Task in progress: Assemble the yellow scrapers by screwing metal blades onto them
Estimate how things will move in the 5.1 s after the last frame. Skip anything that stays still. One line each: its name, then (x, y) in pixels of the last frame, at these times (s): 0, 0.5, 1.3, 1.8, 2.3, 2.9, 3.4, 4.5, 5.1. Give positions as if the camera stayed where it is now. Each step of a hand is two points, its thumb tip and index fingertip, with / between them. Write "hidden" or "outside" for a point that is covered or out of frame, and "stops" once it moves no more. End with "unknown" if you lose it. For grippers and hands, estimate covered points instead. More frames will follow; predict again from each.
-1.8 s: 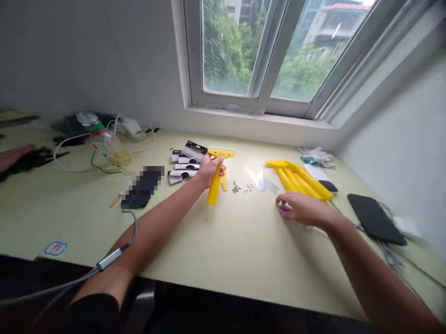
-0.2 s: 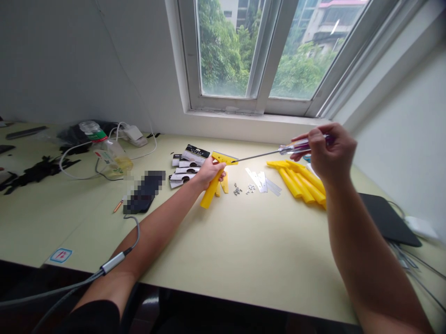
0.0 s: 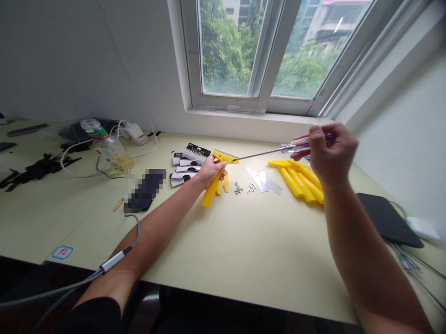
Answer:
yellow scraper with blade: (215, 180) (215, 179) (212, 177) (213, 179) (212, 178) (214, 180) (214, 180) (209, 176) (194, 164)
purple-handled screwdriver: (283, 149) (274, 150) (270, 148) (273, 148) (272, 149) (273, 149) (275, 149) (273, 150) (296, 136)
left hand: (232, 164)/(224, 158) (227, 161)/(220, 157) (223, 160)/(217, 154) (225, 161)/(220, 156) (223, 160)/(219, 154) (224, 161)/(220, 155) (224, 161)/(219, 155) (223, 157)/(218, 152) (207, 141)/(202, 139)
right hand: (310, 126)/(314, 137) (291, 144)/(295, 130) (289, 145)/(291, 132) (291, 144)/(296, 125) (296, 141)/(298, 124) (293, 142)/(295, 133) (292, 142)/(295, 132) (292, 143)/(290, 139) (328, 140)/(335, 128)

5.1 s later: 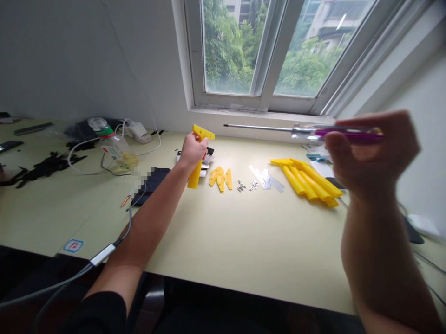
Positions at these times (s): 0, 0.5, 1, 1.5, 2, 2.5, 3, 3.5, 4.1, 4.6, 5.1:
yellow scraper with blade: (198, 161) (204, 152) (217, 159) (221, 169) (221, 170) (221, 170) (229, 174) (232, 173) (228, 165) (225, 171) (234, 179)
purple-handled screwdriver: (300, 133) (238, 193) (240, 205) stops
left hand: (211, 139)/(206, 136) (204, 130)/(209, 126) (220, 137)/(212, 132) (236, 147)/(231, 147) (239, 153)/(232, 151) (236, 156)/(231, 154) (248, 165)/(241, 163) (247, 169)/(242, 153) (232, 165)/(241, 159) (241, 160)/(240, 155) (250, 165)/(249, 160)
right hand: (330, 136)/(337, 125) (251, 192)/(256, 189) (258, 185)/(252, 187) (257, 186)/(252, 188) (255, 186)/(252, 189) (257, 177)/(256, 177) (248, 172)/(250, 175) (248, 168)/(249, 161) (249, 183)/(246, 185) (251, 174)/(247, 174) (258, 160)/(256, 159)

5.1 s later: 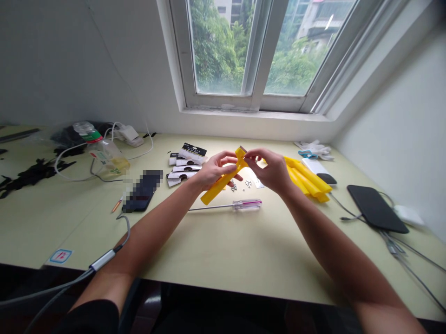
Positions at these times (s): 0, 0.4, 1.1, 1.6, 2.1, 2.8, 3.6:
yellow scraper with blade: (225, 179) (225, 180) (226, 181) (226, 181) (224, 180) (226, 180) (209, 169)
purple-handled screwdriver: (232, 205) (232, 205) (232, 205) (232, 205) (232, 205) (232, 205) (277, 174)
left hand: (240, 165)/(239, 160) (242, 166)/(239, 160) (241, 167)/(239, 163) (242, 167)/(239, 162) (242, 167)/(240, 163) (242, 165)/(235, 160) (221, 154)/(215, 149)
right hand: (247, 159)/(245, 159) (248, 160)/(245, 162) (244, 162)/(245, 162) (243, 161)/(244, 161) (244, 161)/(244, 162) (246, 161)/(249, 162) (284, 178)/(282, 178)

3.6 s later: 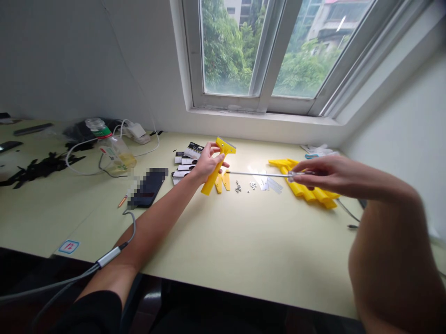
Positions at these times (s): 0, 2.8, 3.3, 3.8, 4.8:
purple-handled screwdriver: (286, 176) (279, 144) (280, 143) (279, 143) (276, 146)
right hand: (292, 182)/(290, 181) (300, 142)/(303, 122) (302, 141)/(315, 114) (299, 141)/(306, 125) (295, 143)/(301, 130)

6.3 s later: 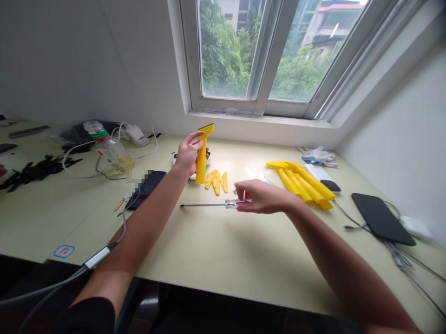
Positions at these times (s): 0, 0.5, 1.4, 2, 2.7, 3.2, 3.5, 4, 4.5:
yellow scraper with blade: (202, 156) (207, 164) (191, 156) (177, 149) (181, 147) (206, 154) (218, 152) (242, 176) (250, 183)
purple-handled screwdriver: (225, 204) (228, 216) stops
black and white cardboard sleeve: hidden hidden (206, 156) (196, 151) (223, 167) (220, 174) (226, 172) (239, 162) (240, 153)
left hand: (205, 144)/(203, 135) (215, 152)/(211, 145) (198, 130)/(192, 134) (182, 123)/(179, 128) (167, 128)/(173, 128) (191, 132)/(204, 141) (211, 131)/(216, 137) (234, 150)/(235, 154) (237, 154)/(235, 154)
right hand: (240, 209)/(243, 202) (246, 193)/(247, 194) (206, 161)/(208, 156) (192, 153)/(196, 158) (240, 161)/(240, 162) (227, 174)/(231, 170) (233, 170)/(236, 166) (247, 159)/(253, 159) (258, 151)/(265, 144)

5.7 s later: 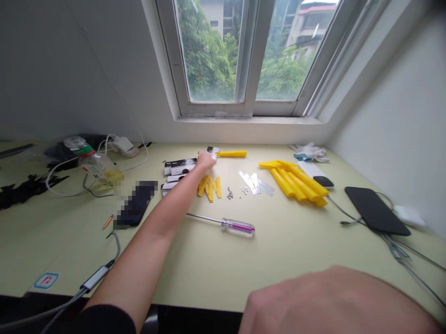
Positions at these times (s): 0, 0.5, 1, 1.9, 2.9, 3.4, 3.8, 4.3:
yellow scraper handle: hidden hidden (294, 158) (213, 199) (225, 212) stops
metal scraper blade: hidden hidden hidden (254, 182) (245, 185) (245, 187) (243, 184) (243, 183)
left hand: (216, 158)/(209, 155) (232, 177)/(234, 176) (240, 223)/(243, 212) (216, 188)/(222, 188) (233, 201)/(242, 204) (233, 204)/(243, 209) (230, 200)/(240, 205) (230, 201)/(240, 206)

